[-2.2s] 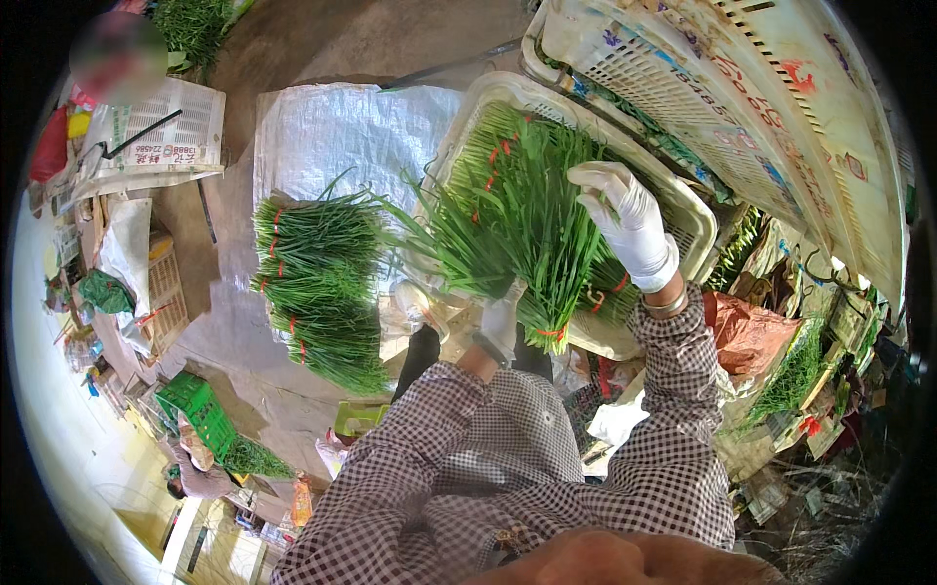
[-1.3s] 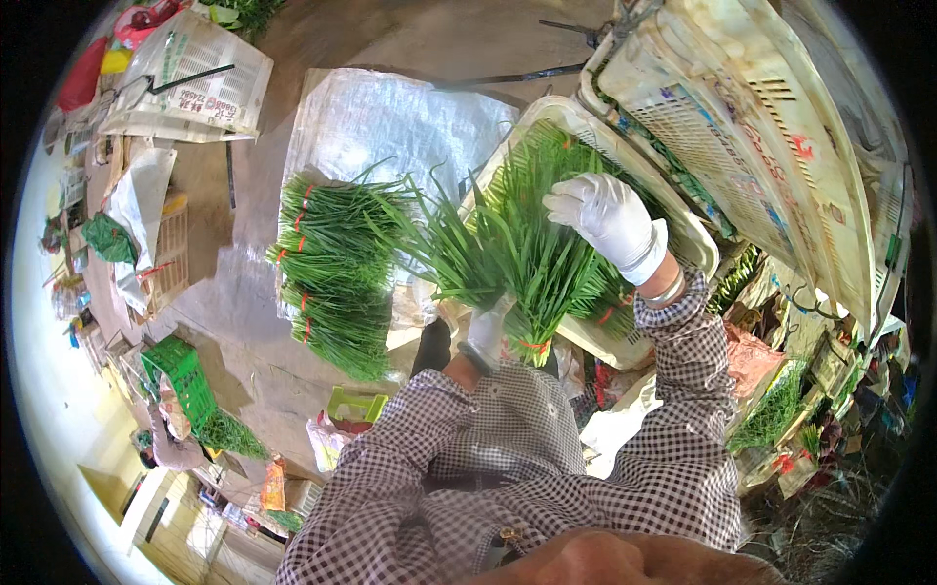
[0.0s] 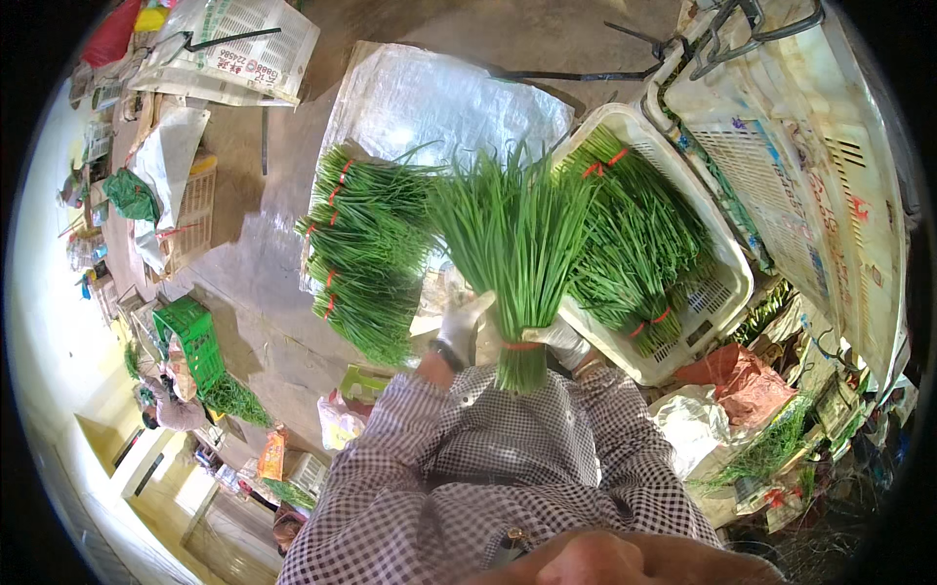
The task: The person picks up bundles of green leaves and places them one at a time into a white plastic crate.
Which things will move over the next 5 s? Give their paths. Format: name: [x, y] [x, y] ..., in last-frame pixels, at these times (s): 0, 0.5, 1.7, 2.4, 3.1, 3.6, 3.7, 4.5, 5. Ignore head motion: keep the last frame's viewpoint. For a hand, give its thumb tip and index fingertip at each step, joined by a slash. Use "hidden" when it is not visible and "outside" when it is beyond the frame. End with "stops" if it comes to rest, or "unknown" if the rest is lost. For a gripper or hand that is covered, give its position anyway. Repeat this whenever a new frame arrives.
bundle of green leaves with red band: [517, 256] [530, 261] [640, 241] [659, 248] stops
bundle of green leaves with red band: [372, 230] [372, 230] [372, 230] [372, 230] [382, 225] [371, 230] [393, 230] [410, 285] [464, 289]
left hand: [488, 296]/[476, 282] [501, 279]/[519, 270] [544, 299]/[546, 288] [397, 241]/[399, 234] [360, 190]/[350, 210] [391, 256]/[371, 240] [406, 271]/[387, 245] [461, 338]/[438, 305] [466, 307]/[469, 304]
right hand: [526, 335]/[519, 301] [556, 321]/[552, 294] [678, 288]/[683, 281] [498, 212]/[513, 211] [502, 203]/[508, 205] [507, 210]/[511, 201] [499, 203]/[512, 204] [467, 342]/[469, 301] [516, 317]/[514, 295]

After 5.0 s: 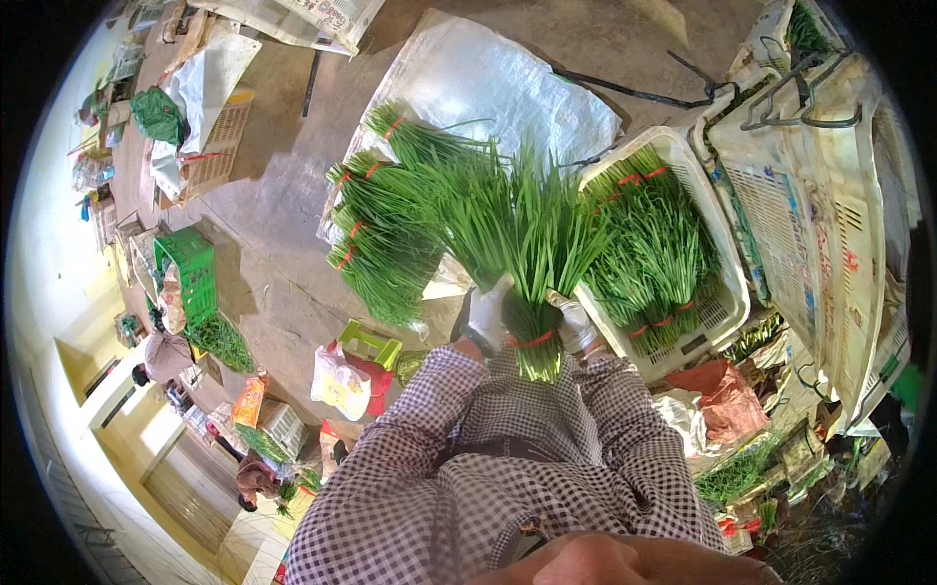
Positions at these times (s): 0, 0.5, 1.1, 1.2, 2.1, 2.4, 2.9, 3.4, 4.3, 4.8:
bundle of green leaves with red band: [524, 256] [530, 253] [532, 258] [529, 255] [564, 270] [566, 271] [633, 231] [673, 252] [670, 248] [671, 230]
left hand: [509, 275]/[508, 274] [526, 287]/[522, 282] [524, 292]/[518, 287] [525, 285]/[520, 282] [520, 276]/[540, 279] [520, 279]/[539, 280] [583, 242]/[594, 238] [618, 297]/[630, 271] [640, 252]/[663, 235] [627, 251]/[642, 228]
right hand: [548, 293]/[547, 273] [554, 284]/[584, 253] [579, 299]/[578, 284] [547, 339]/[555, 297] [567, 306]/[569, 287] [577, 316]/[585, 284] [643, 309]/[679, 271] [690, 296]/[712, 276] [689, 286]/[700, 271] [658, 236]/[679, 229]

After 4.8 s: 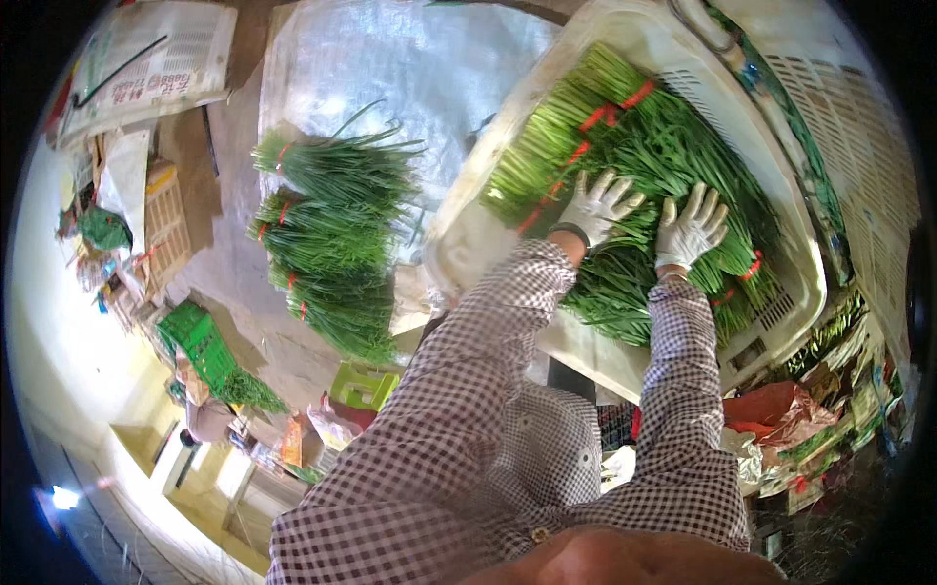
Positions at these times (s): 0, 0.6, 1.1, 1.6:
bundle of green leaves with red band: [688, 190] [662, 184] stops
left hand: [624, 235]/[641, 193] [330, 255]/[323, 242] [312, 274]/[305, 291] [334, 292]/[320, 290]
right hand: [669, 199]/[701, 182] [425, 182]/[444, 174] [450, 177]/[445, 160] [431, 174]/[443, 167]

